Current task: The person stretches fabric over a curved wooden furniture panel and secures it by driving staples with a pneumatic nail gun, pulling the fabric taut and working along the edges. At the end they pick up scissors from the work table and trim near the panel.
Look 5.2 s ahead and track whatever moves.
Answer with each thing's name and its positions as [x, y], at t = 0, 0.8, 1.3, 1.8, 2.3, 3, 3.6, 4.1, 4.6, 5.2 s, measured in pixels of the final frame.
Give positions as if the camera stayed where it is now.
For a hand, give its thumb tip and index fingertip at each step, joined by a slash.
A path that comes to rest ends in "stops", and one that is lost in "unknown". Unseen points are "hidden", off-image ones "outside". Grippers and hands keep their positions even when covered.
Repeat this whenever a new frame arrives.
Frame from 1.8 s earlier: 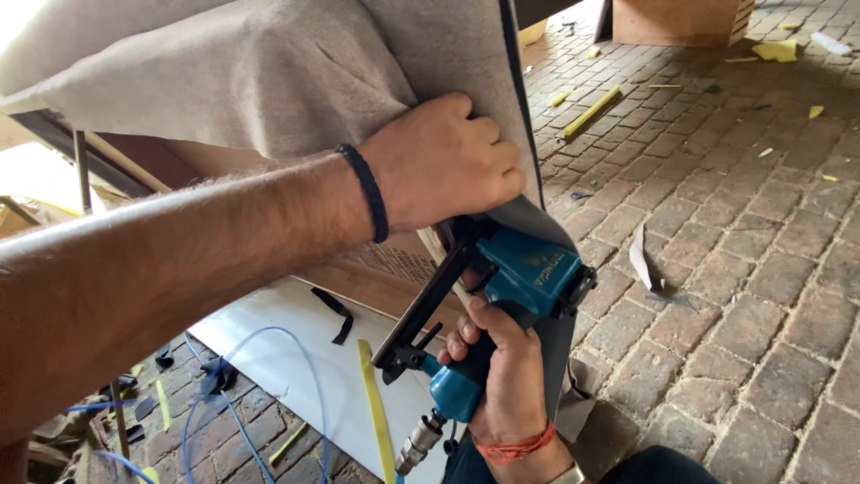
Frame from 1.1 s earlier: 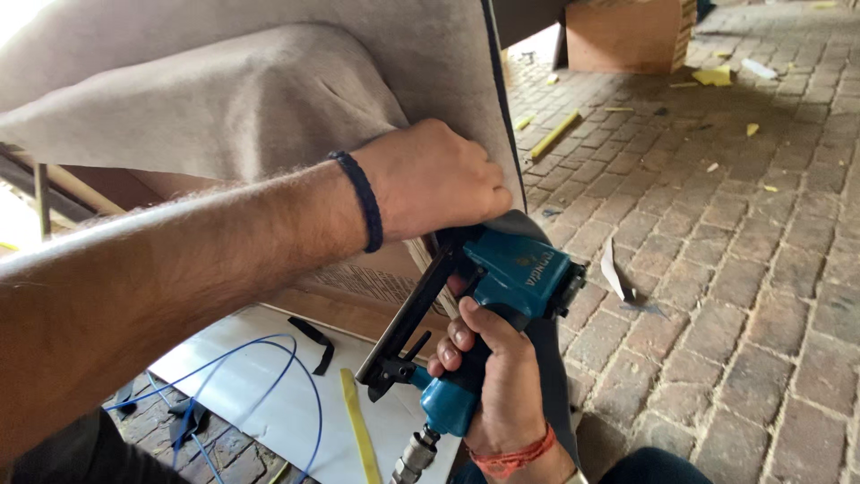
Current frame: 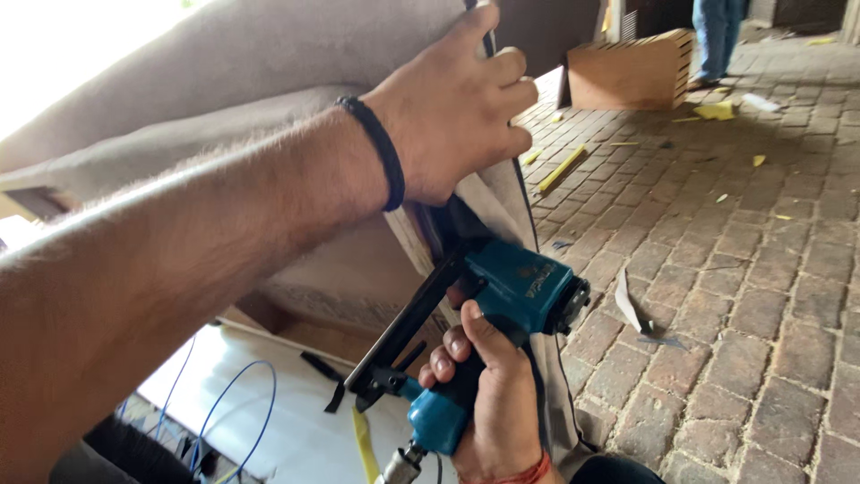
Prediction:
teal pneumatic staple gun: [473, 325] [466, 305] [478, 306] [495, 321] [486, 314] [562, 435] hidden hidden hidden hidden
grey-beige upholstery fabric: [296, 81] [286, 62] [305, 58] [308, 59] [298, 64] [289, 95] [382, 199] [360, 180] [327, 138] [346, 173]
left hand: [462, 165]/[501, 140] [450, 175]/[494, 152] [448, 180]/[502, 154] [458, 182]/[492, 147] [460, 170]/[486, 148] [445, 177]/[480, 141] [407, 288]/[394, 294] [402, 295]/[385, 305] [316, 280]/[324, 269] [229, 155]/[224, 163]
right hand: [474, 303]/[450, 294] [479, 271]/[446, 270] [492, 282]/[460, 274] [499, 314]/[472, 304] [461, 305]/[456, 293] [569, 438]/[566, 400] unknown

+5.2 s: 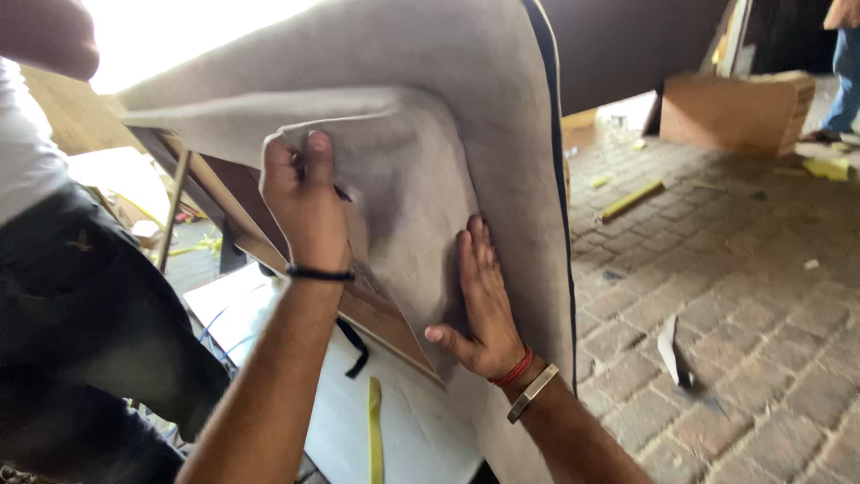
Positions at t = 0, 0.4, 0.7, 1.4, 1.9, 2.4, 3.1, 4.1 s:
grey-beige upholstery fabric: [417, 175] [432, 203] [445, 231] [464, 250] [483, 271] [490, 280] [474, 317] [565, 283]
left hand: [325, 143]/[319, 148] [502, 380]/[466, 335] [520, 380]/[507, 370] [559, 396]/[540, 376] [521, 380]/[516, 383] [520, 374]/[512, 389] [505, 384]/[495, 380] [535, 386]/[513, 372]
right hand: [431, 329]/[469, 231] [488, 361]/[495, 285] [514, 369]/[506, 315] [563, 382]/[563, 359] [543, 376]/[566, 374] [543, 380]/[570, 381] outside outside

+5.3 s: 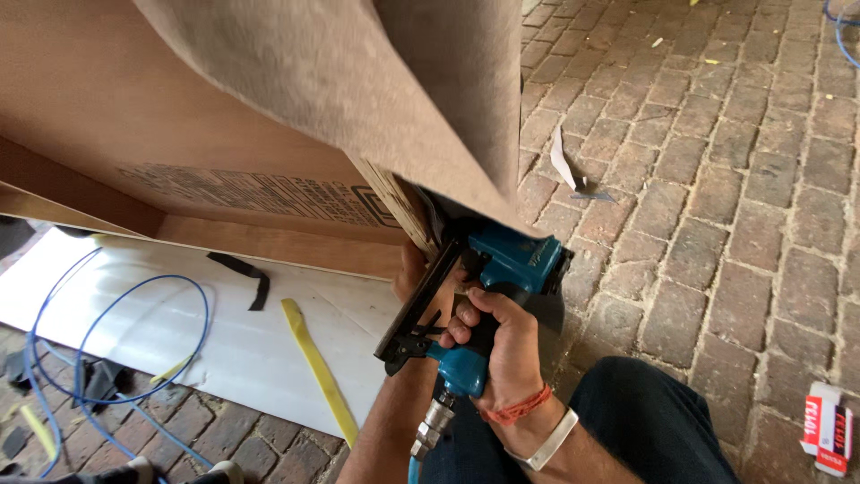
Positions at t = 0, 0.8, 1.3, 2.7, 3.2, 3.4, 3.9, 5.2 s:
teal pneumatic staple gun: [481, 296] [477, 277] [476, 273] [475, 245] [470, 234] [466, 235] [448, 235] [580, 295]
grey-beige upholstery fabric: [390, 87] outside outside outside outside outside outside outside
left hand: [449, 255]/[434, 240] [450, 146]/[491, 117] [458, 113]/[450, 101] [458, 28]/[437, 35] [472, 20]/[450, 31] [490, 17]/[465, 24] [498, 17]/[473, 21] [427, 127]/[431, 118]
right hand: [476, 289]/[469, 293] [462, 275]/[447, 264] [454, 271]/[442, 259] [440, 239]/[430, 231] [433, 227]/[416, 215] [429, 223]/[415, 213] [427, 217]/[404, 203] [546, 307]/[517, 271]

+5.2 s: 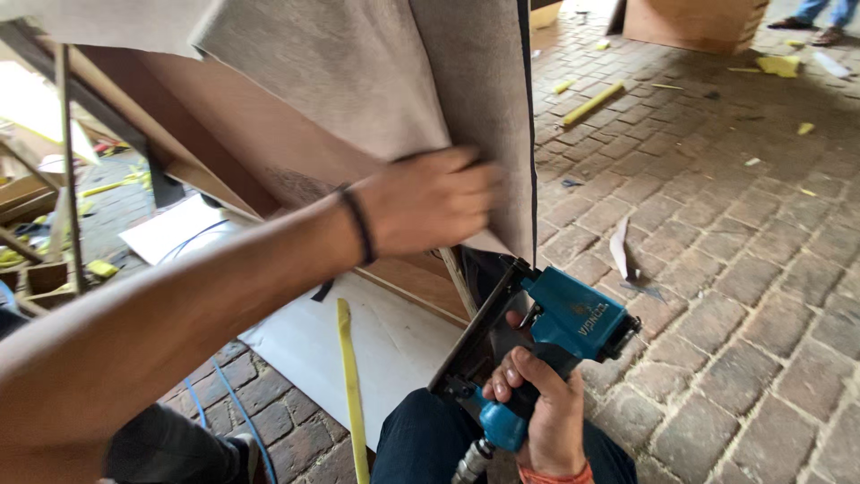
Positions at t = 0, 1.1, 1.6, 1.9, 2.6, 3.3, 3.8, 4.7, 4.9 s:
teal pneumatic staple gun: [537, 343] [589, 386] [590, 437] [503, 404] [547, 357] [542, 377] [525, 386] [506, 387] [500, 389]
grey-beige upholstery fabric: [410, 87] [454, 245] [486, 227] [492, 230] [522, 256] [486, 255] [485, 257] [429, 238] [421, 240]
left hand: [464, 206]/[469, 201] [404, 275]/[400, 276] [533, 301]/[531, 298] [549, 284]/[551, 275] [523, 342]/[518, 344] [513, 342]/[528, 350] [501, 348]/[514, 368] [491, 349]/[496, 356] [485, 351]/[491, 355]
right hand: [518, 349]/[510, 320] [582, 384]/[562, 367] [584, 441]/[568, 434] [499, 392]/[498, 405] [544, 355]/[527, 348] [543, 372]/[535, 366] [526, 378]/[515, 370] [502, 385]/[495, 374] [497, 388]/[492, 378]

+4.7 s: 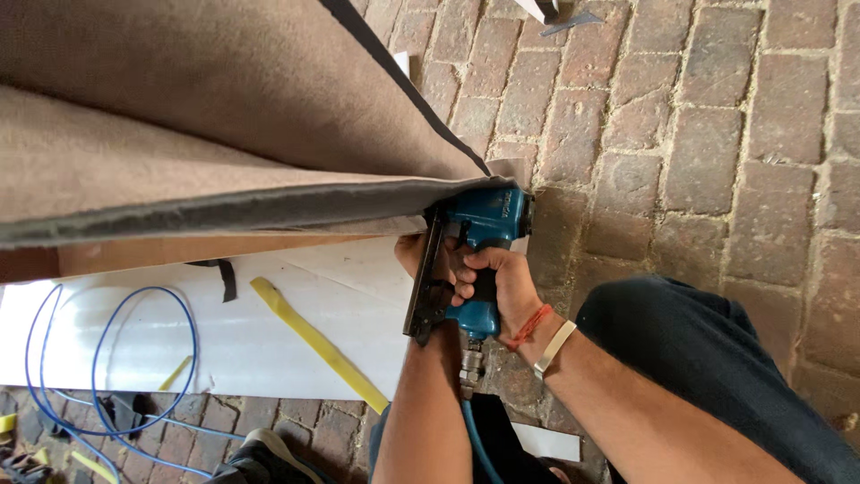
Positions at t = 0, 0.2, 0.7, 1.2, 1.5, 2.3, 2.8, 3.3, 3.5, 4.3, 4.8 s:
teal pneumatic staple gun: [473, 255] [468, 263] [467, 255] [460, 246] [462, 240] [446, 234] [448, 232] [442, 235] [442, 234] [421, 228] [412, 224]
grey-beige upholstery fabric: [228, 128] [223, 139] [216, 152] [152, 112] [183, 108] [227, 85] [234, 75] [236, 75] [234, 73] outside outside
left hand: [428, 214]/[440, 218] [424, 220]/[434, 220] [424, 216]/[447, 239] [398, 219]/[431, 188] [420, 164]/[424, 125] [408, 123]/[404, 96] [423, 110]/[419, 94] [423, 119]/[417, 93] [423, 116]/[417, 94] [357, 88]/[349, 52] [265, 15]/outside
right hand: [467, 258]/[450, 249] [463, 265]/[450, 256] [457, 262]/[450, 258] [451, 249]/[436, 235] [447, 238]/[432, 224] [432, 236]/[418, 223] [433, 236]/[418, 226] [430, 238]/[414, 228] [425, 238]/[409, 229] [408, 233]/[393, 225] [392, 231]/[374, 219]

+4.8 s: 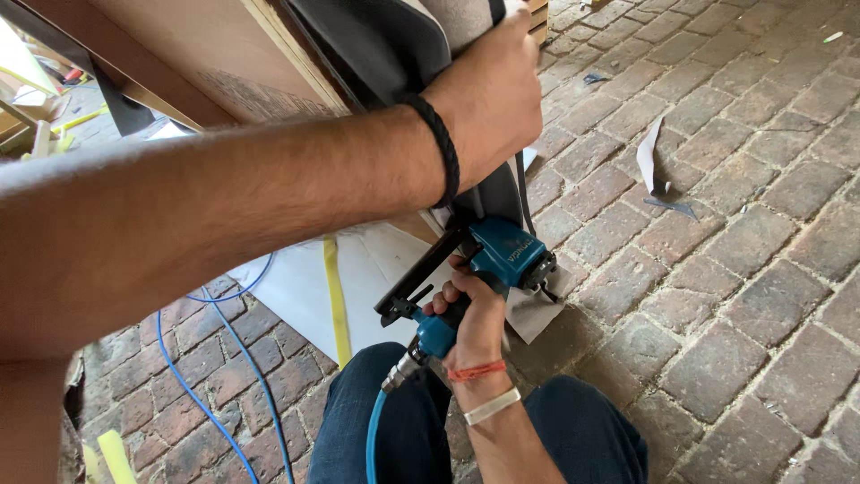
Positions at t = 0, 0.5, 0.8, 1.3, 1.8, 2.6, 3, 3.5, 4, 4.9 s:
teal pneumatic staple gun: [470, 278] [459, 267] [457, 258] [464, 260] [536, 332] [554, 335] [562, 328] [602, 304] [516, 323] [426, 291]
grey-beige upholstery fabric: [410, 47] [411, 18] outside outside [346, 102] [384, 164] [393, 145] [415, 140] [436, 106] [581, 171]
left hand: [476, 137]/[477, 114] [483, 138]/[479, 120] [495, 129]/[486, 119] [503, 120]/[497, 116] [382, 249]/[376, 247] [438, 258]/[418, 288] [439, 257]/[423, 266] [422, 234]/[409, 239] [421, 212]/[427, 196] [472, 229]/[479, 230]
right hand: [456, 274]/[450, 260] [445, 262]/[437, 248] [444, 255]/[435, 241] [452, 264]/[443, 248] [529, 331]/[518, 308] [548, 331]/[534, 313] [556, 329]/[538, 304] [588, 328]/[579, 291] [526, 381]/[527, 283] [407, 325]/[447, 283]

